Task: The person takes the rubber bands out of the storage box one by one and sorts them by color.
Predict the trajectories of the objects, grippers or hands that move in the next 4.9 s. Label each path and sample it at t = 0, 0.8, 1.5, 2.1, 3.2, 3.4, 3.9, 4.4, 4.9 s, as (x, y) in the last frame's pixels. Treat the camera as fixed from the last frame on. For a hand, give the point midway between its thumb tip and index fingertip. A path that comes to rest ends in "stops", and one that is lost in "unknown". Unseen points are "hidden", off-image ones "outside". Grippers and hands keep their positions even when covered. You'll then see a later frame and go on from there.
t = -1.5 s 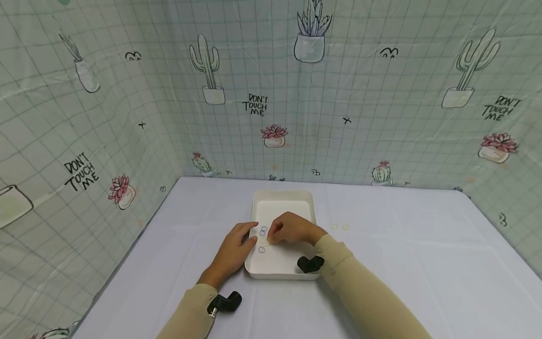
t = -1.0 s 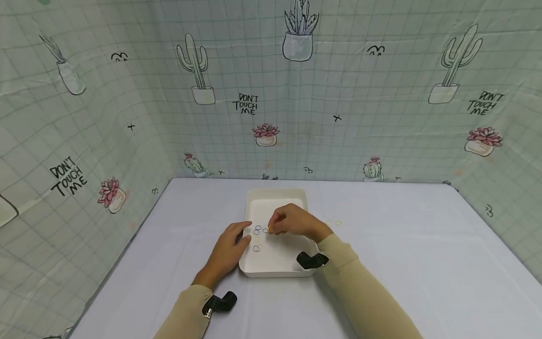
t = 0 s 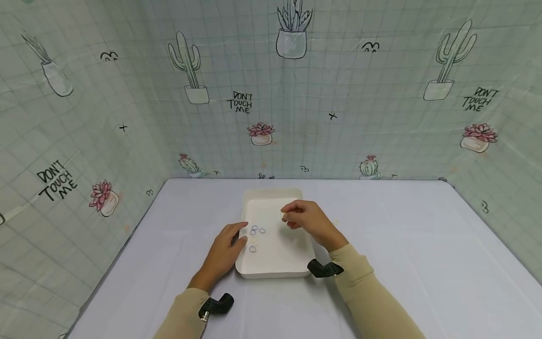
yellow rubber band: (283, 216) (298, 212) (322, 210) (327, 207) (350, 206) (354, 208) (358, 210) (360, 211) (349, 215)
right hand: (287, 214) (301, 211) (323, 208) (328, 205) (350, 203) (355, 204) (359, 206) (361, 208) (349, 214)

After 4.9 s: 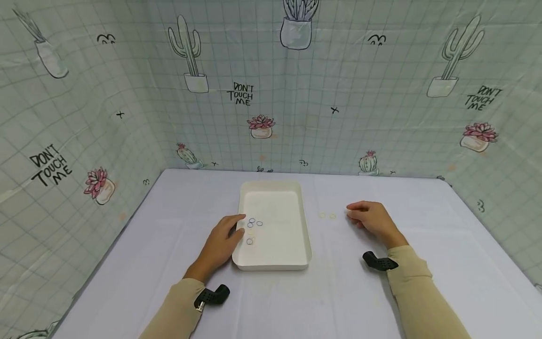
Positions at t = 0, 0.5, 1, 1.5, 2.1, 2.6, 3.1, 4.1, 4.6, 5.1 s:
right hand: (348, 210) (344, 213) (343, 213) (346, 213) (348, 207) (343, 204) (334, 206) (315, 201) (304, 197) (292, 199)

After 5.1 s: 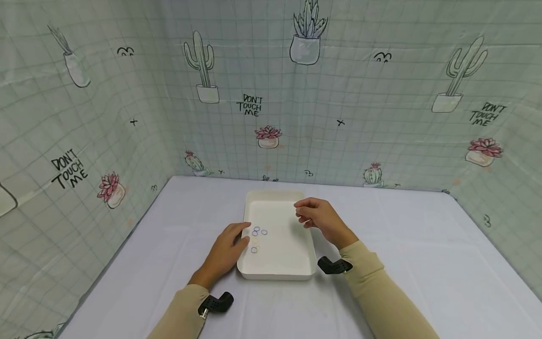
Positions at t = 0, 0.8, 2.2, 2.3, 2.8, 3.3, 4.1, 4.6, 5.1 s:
yellow rubber band: (255, 241) (255, 241) (255, 241) (255, 241) (255, 241) (255, 241) (255, 239) (257, 229) (265, 217)
right hand: (297, 208) (282, 209) (265, 219) (264, 220) (261, 232) (258, 235) (259, 236) (262, 226) (269, 214)

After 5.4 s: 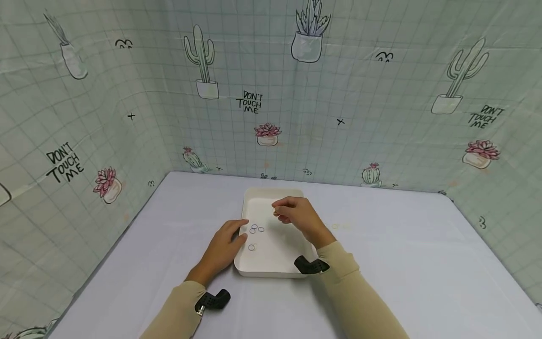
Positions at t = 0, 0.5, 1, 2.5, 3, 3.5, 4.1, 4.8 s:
yellow rubber band: (274, 209) (280, 211) (290, 212) (342, 212) (350, 213) (355, 214) (356, 223) (357, 225)
right hand: (277, 207) (284, 208) (294, 209) (343, 209) (352, 210) (356, 211) (358, 219) (359, 221)

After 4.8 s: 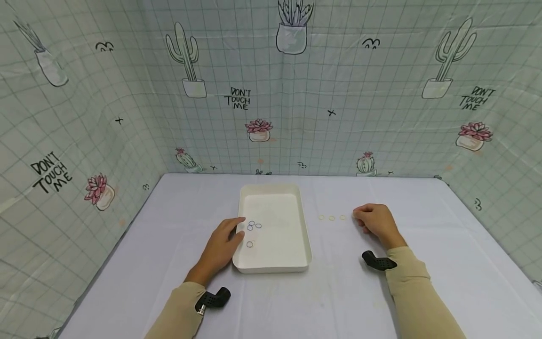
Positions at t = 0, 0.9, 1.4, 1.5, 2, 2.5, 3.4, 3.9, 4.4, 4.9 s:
right hand: (355, 212) (353, 215) (356, 209) (356, 208) (356, 208) (354, 206) (320, 208) (305, 211) (295, 207) (284, 208)

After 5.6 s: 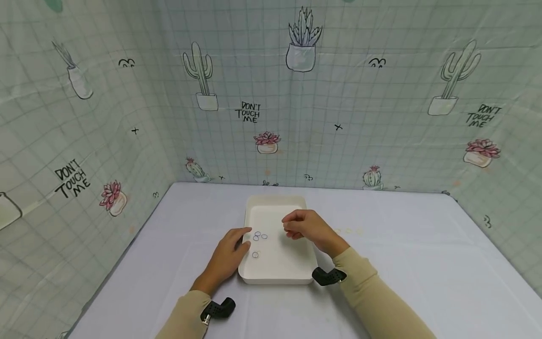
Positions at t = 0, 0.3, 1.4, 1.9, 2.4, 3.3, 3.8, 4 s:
right hand: (285, 224) (280, 226) (261, 246) (262, 245) (261, 246) (261, 251) (264, 247) (265, 244)

